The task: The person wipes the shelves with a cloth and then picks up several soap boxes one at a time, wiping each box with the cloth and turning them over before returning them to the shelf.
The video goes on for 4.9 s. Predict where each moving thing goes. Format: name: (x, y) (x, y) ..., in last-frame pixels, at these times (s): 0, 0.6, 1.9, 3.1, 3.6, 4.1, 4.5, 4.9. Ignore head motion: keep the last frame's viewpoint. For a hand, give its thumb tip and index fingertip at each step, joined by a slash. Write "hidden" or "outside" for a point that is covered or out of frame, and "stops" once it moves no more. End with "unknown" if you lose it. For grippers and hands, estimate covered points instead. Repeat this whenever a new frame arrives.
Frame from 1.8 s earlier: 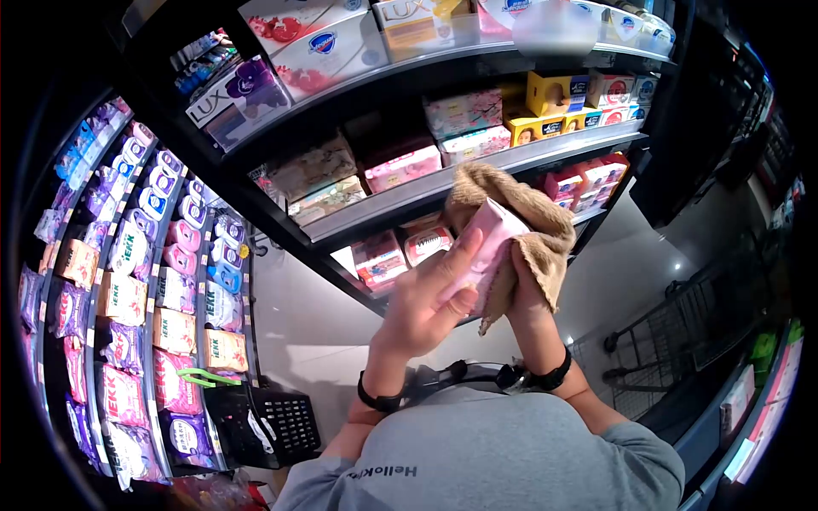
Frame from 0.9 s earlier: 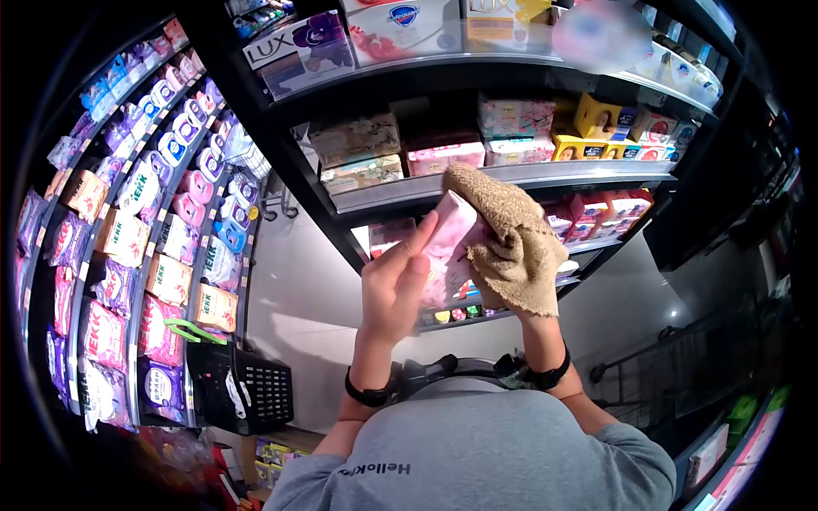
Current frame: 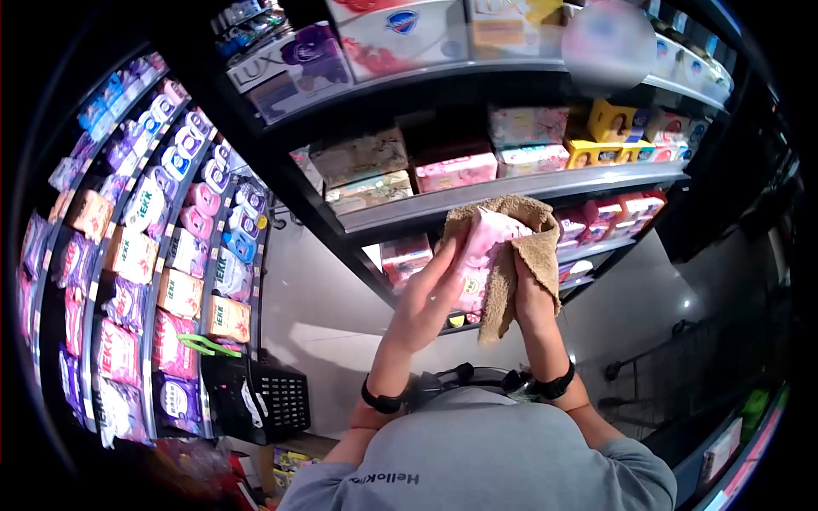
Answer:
tan cleaning cloth: (529, 243) (510, 271) (475, 281) (489, 272) (488, 255) (507, 241) (509, 239) (506, 260)
pink floral soap box: (483, 258) (447, 232) (410, 291) (417, 234) (421, 241) (451, 234) (441, 239) (434, 250)
left hand: (461, 274)/(455, 233) (427, 249)/(421, 210) (434, 345)/(389, 226) (407, 245)/(424, 205) (442, 274)/(414, 206) (445, 265)/(418, 209) (419, 261)/(388, 212) (436, 275)/(379, 213)
right hand: (511, 243)/(516, 218) (463, 278)/(476, 210) (437, 305)/(438, 249) (451, 287)/(455, 239) (451, 271)/(450, 239) (480, 227)/(493, 200) (496, 230)/(495, 216) (497, 239)/(488, 229)

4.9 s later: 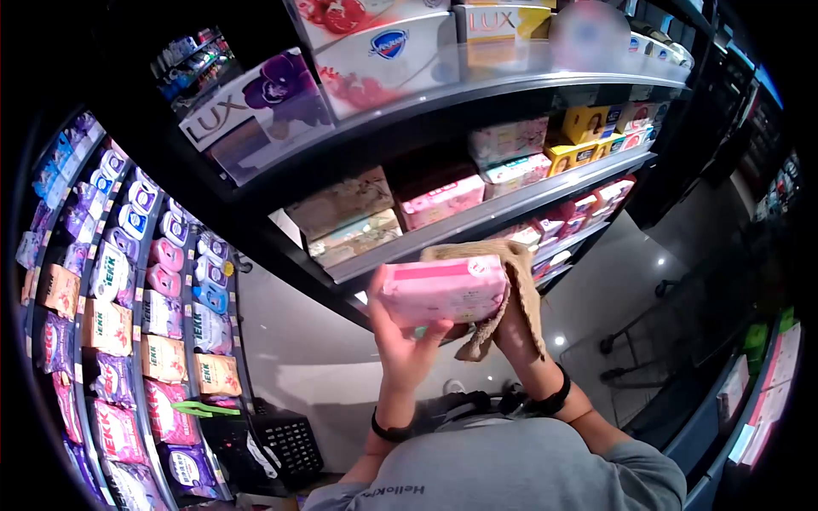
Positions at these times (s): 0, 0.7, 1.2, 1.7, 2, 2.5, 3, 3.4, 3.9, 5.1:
tan cleaning cloth: (511, 284) (546, 260) (555, 269) (560, 298) (576, 288) (574, 280) (592, 296) (588, 293) (572, 280) (547, 277)
pink floral soap box: (442, 291) (498, 288) (485, 280) (491, 293) (523, 312) (509, 308) (466, 168) (446, 150) (435, 163) (435, 163)
left hand: (457, 322)/(377, 264) (487, 342)/(441, 288) (513, 310)/(470, 275) (523, 322)/(477, 272) (501, 356)/(452, 284) (505, 326)/(508, 285) (463, 183)/(442, 150) (425, 163)/(411, 168) (483, 178)/(467, 163) (537, 279)/(520, 260)
right hand: (500, 265)/(486, 254) (514, 281)/(506, 237) (538, 285)/(531, 254) (520, 327)/(514, 288) (547, 321)/(531, 281) (545, 315)/(539, 275) (643, 305)/(590, 260) (625, 285)/(597, 256) (578, 287)/(576, 254) (549, 303)/(535, 275)

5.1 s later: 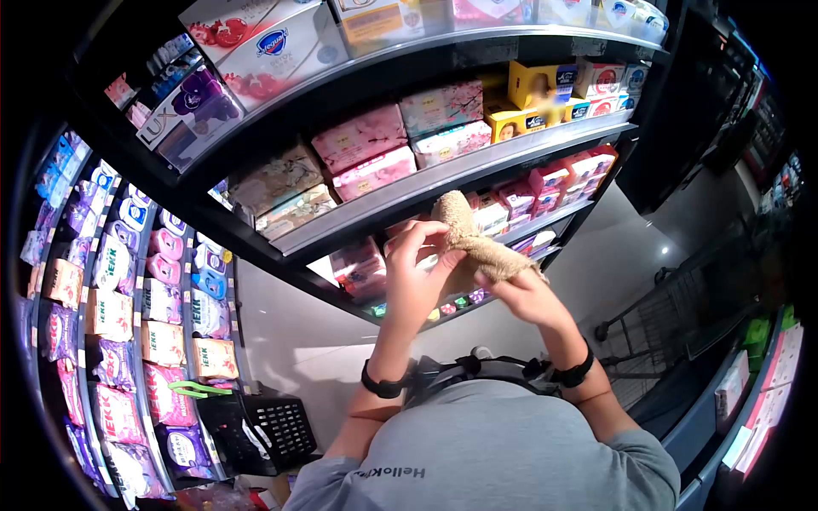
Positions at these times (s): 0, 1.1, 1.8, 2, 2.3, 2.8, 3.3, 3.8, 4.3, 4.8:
tan cleaning cloth: (479, 247) (502, 286) (488, 242) (483, 256) (467, 249) (436, 241) (450, 248) (487, 257) (478, 276) (454, 278)
left hand: (466, 249)/(448, 228) (434, 284)/(439, 274) (384, 257)/(394, 261) (375, 252)/(383, 258) (377, 254)/(385, 254) (376, 268)/(359, 234) (441, 262)/(422, 227) (446, 266)/(417, 225) (436, 257)/(438, 255) (420, 231)/(410, 220)
right hand: (481, 275)/(467, 245) (549, 258)/(539, 255) (591, 237)/(585, 239) (592, 231)/(583, 235) (561, 224)/(558, 231) (508, 226)/(504, 205) (471, 254)/(464, 235) (501, 238)/(489, 227) (513, 273)/(503, 249) (483, 263)/(463, 244)

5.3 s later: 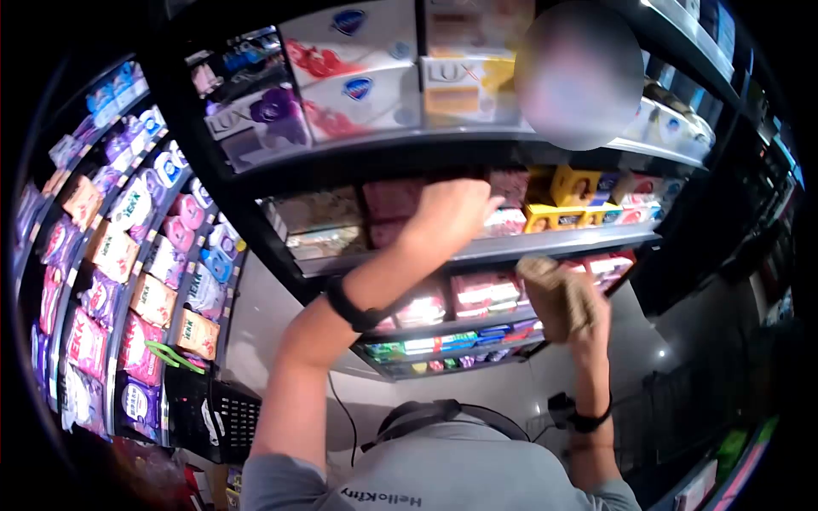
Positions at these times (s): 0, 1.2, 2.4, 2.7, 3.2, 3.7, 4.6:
tan cleaning cloth: (557, 299) (541, 277) (506, 272) (489, 286) (523, 308) (466, 316) (487, 372)
teal and pink floral soap box: (506, 188) (518, 291) (514, 325) (449, 314) (479, 298) (420, 337) (419, 364)
left hand: (496, 201)/(471, 197) (525, 315)/(496, 255) (523, 354)/(487, 303) (430, 338)/(430, 285) (461, 327)/(452, 285) (435, 383)/(426, 303) (443, 396)/(430, 320)
right hand: (569, 299)/(560, 275) (524, 304)/(530, 257) (527, 291)/(507, 281) (503, 306)/(477, 283) (476, 329)/(507, 286) (452, 358)/(458, 318) (468, 401)/(481, 358)

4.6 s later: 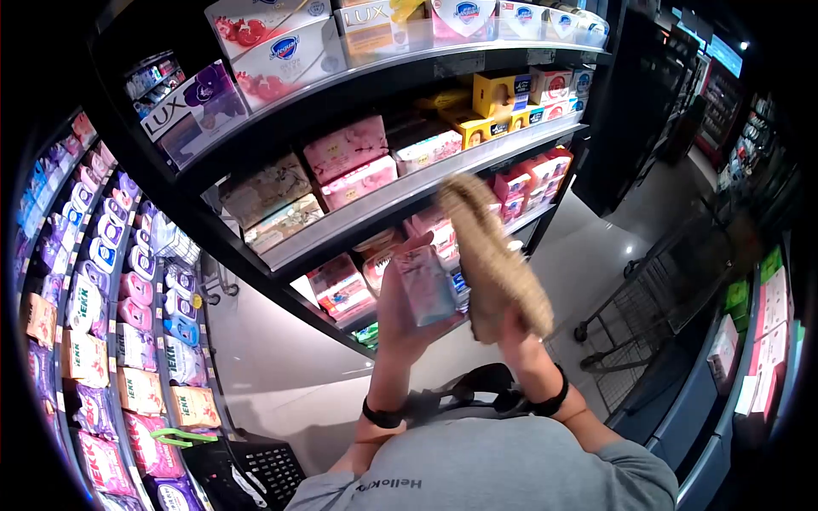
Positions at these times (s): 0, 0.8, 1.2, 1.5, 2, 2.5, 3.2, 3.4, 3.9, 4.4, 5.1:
tan cleaning cloth: (495, 259) (441, 260) (468, 248) (504, 251) (559, 296) (536, 268) (497, 267) (479, 267) (434, 260) (418, 247) (427, 262)
teal and pink floral soap box: (426, 284) (434, 312) (409, 295) (428, 300) (460, 306) (447, 306) (414, 284) (421, 293) (403, 285) (402, 291) (395, 306)
left hand: (463, 308)/(415, 243) (462, 319)/(414, 267) (454, 318)/(398, 259) (459, 325)/(431, 277) (481, 357)/(440, 272) (457, 358)/(415, 265) (399, 317)/(391, 253) (446, 319)/(402, 263) (428, 294)/(393, 245) (417, 290)/(385, 246) (438, 316)/(390, 260)
right hand: (491, 297)/(482, 250) (448, 279)/(431, 262) (445, 285)/(460, 239) (461, 299)/(483, 246) (511, 302)/(537, 266) (518, 310)/(510, 276) (512, 273)/(495, 261) (472, 273)/(459, 272) (427, 266)/(418, 265) (429, 271)/(421, 246) (433, 272)/(412, 274)

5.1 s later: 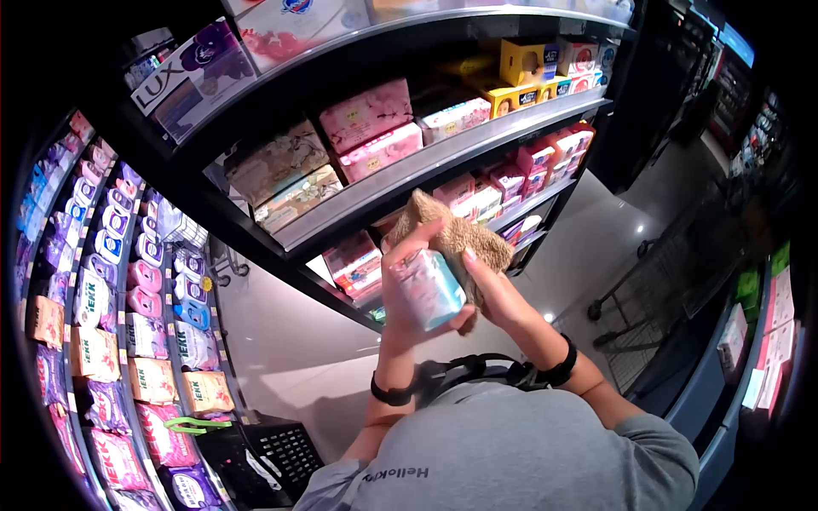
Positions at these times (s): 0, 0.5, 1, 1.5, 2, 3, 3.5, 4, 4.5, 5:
tan cleaning cloth: (458, 239) (469, 259) (485, 261) (513, 276) (503, 293) (474, 232) (509, 177) (520, 181) (495, 179) (507, 178)
teal and pink floral soap box: (428, 289) (415, 284) (424, 245) (452, 250) (444, 262) (477, 284) (505, 240) (456, 213) (437, 219) (462, 219)
left hand: (476, 299)/(422, 237) (452, 304)/(399, 242) (434, 270)/(378, 216) (467, 282)/(410, 204) (493, 317)/(388, 203) (505, 301)/(456, 218) (527, 291)/(467, 184) (463, 226)/(402, 182) (443, 235)/(382, 205) (471, 238)/(408, 206)
right hand: (466, 249)/(441, 251) (465, 261)/(447, 258) (451, 280)/(449, 244) (481, 281)/(476, 247) (484, 270)/(467, 252) (495, 281)/(482, 216) (518, 213)/(493, 176) (485, 211)/(487, 169) (575, 190)/(486, 176) (524, 201)/(497, 190)

